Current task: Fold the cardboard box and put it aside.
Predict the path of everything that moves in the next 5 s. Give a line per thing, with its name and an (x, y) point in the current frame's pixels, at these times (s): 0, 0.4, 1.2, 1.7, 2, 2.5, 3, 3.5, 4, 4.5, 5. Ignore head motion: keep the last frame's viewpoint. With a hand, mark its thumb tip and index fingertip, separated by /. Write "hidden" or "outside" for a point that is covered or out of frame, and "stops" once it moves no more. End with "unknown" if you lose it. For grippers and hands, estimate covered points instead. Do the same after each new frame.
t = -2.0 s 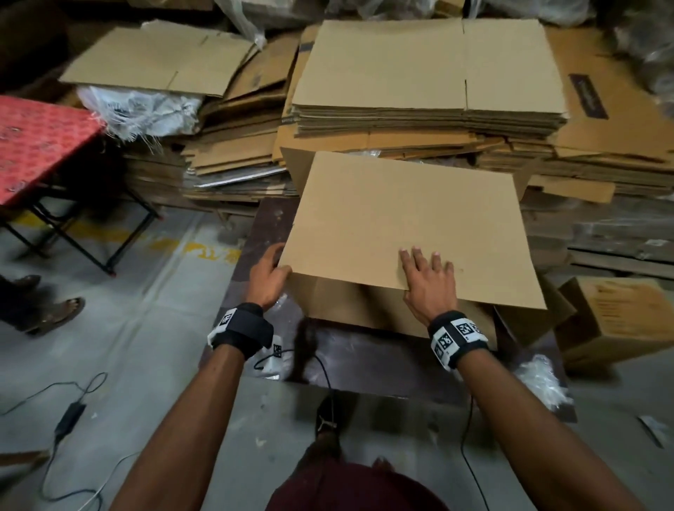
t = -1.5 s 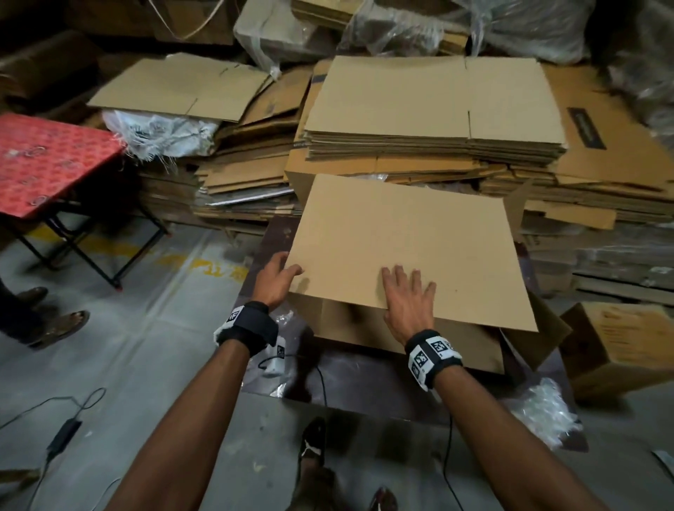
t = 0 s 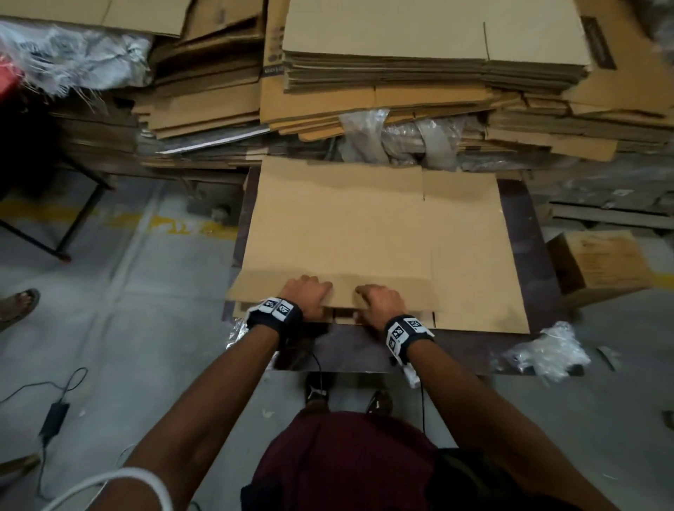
plain brown cardboard box: (379, 244) (376, 241) (402, 218) (450, 170) (468, 153) (492, 157) (466, 147) (437, 175) (429, 169) (428, 166) (420, 232)
left hand: (322, 307)/(326, 287) (346, 325)/(344, 287) (353, 242)/(365, 227) (400, 153)/(405, 132) (423, 131)/(435, 109) (355, 141)/(409, 35) (339, 105)/(366, 75) (340, 136)/(352, 124) (339, 129)/(357, 110) (357, 116)/(357, 95) (359, 228)/(339, 202)
right hand: (358, 310)/(359, 292) (369, 325)/(372, 304) (408, 248)/(403, 233) (435, 160)/(433, 145) (474, 130)/(474, 113) (530, 96)/(533, 86) (488, 138)/(483, 106) (460, 198)/(455, 141) (489, 167)/(508, 144) (505, 142)/(527, 135) (487, 238)/(507, 209)

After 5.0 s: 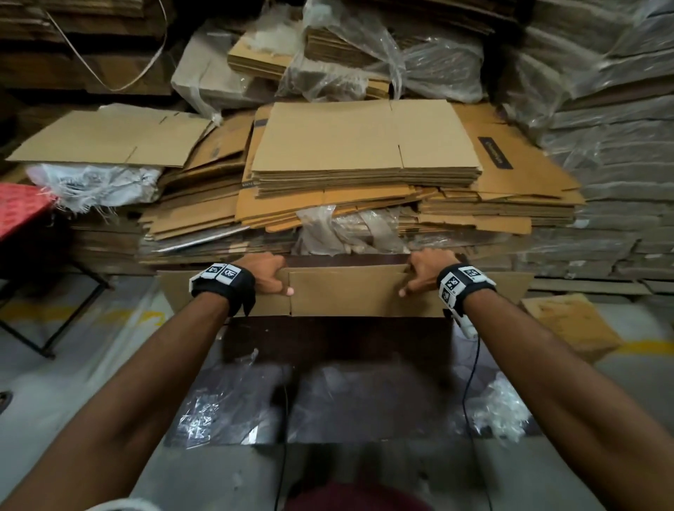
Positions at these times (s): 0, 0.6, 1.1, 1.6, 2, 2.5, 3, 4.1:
plain brown cardboard box: (345, 290) (351, 298) (354, 238) (338, 163) (351, 88) (386, 39) (370, 84) (366, 121)
left hand: (293, 289)/(279, 270) (303, 312)/(295, 294) (277, 245)/(281, 236) (241, 154)/(255, 140) (252, 97)/(269, 79) (308, 58)/(318, 42) (312, 101)/(322, 91) (307, 172)/(312, 164)
right hand: (400, 291)/(415, 267) (402, 301)/(412, 294) (431, 231)/(434, 226) (443, 155)/(446, 159) (467, 96)/(448, 75) (464, 50)/(450, 33) (435, 108)/(420, 88) (418, 164)/(403, 157)

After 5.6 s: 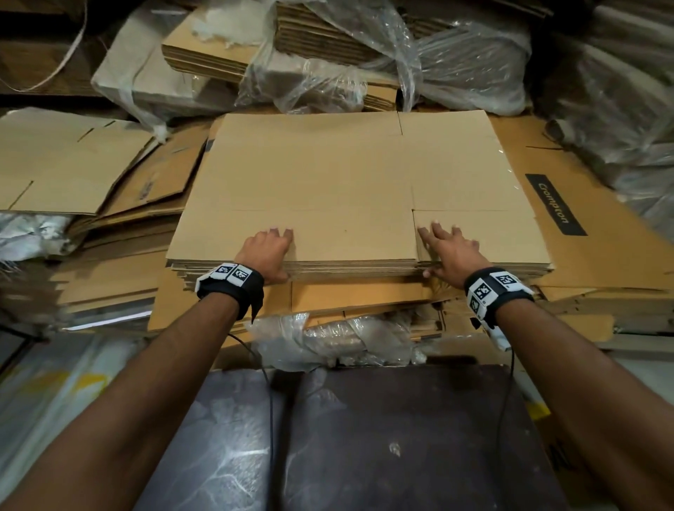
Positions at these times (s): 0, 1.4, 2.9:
plain brown cardboard box: (356, 188) (342, 189) (358, 189)
left hand: (289, 277)/(288, 228) (179, 267)/(176, 258) (343, 268)/(355, 231)
right hand: (429, 275)/(422, 228) (276, 275)/(257, 242) (445, 266)/(426, 242)

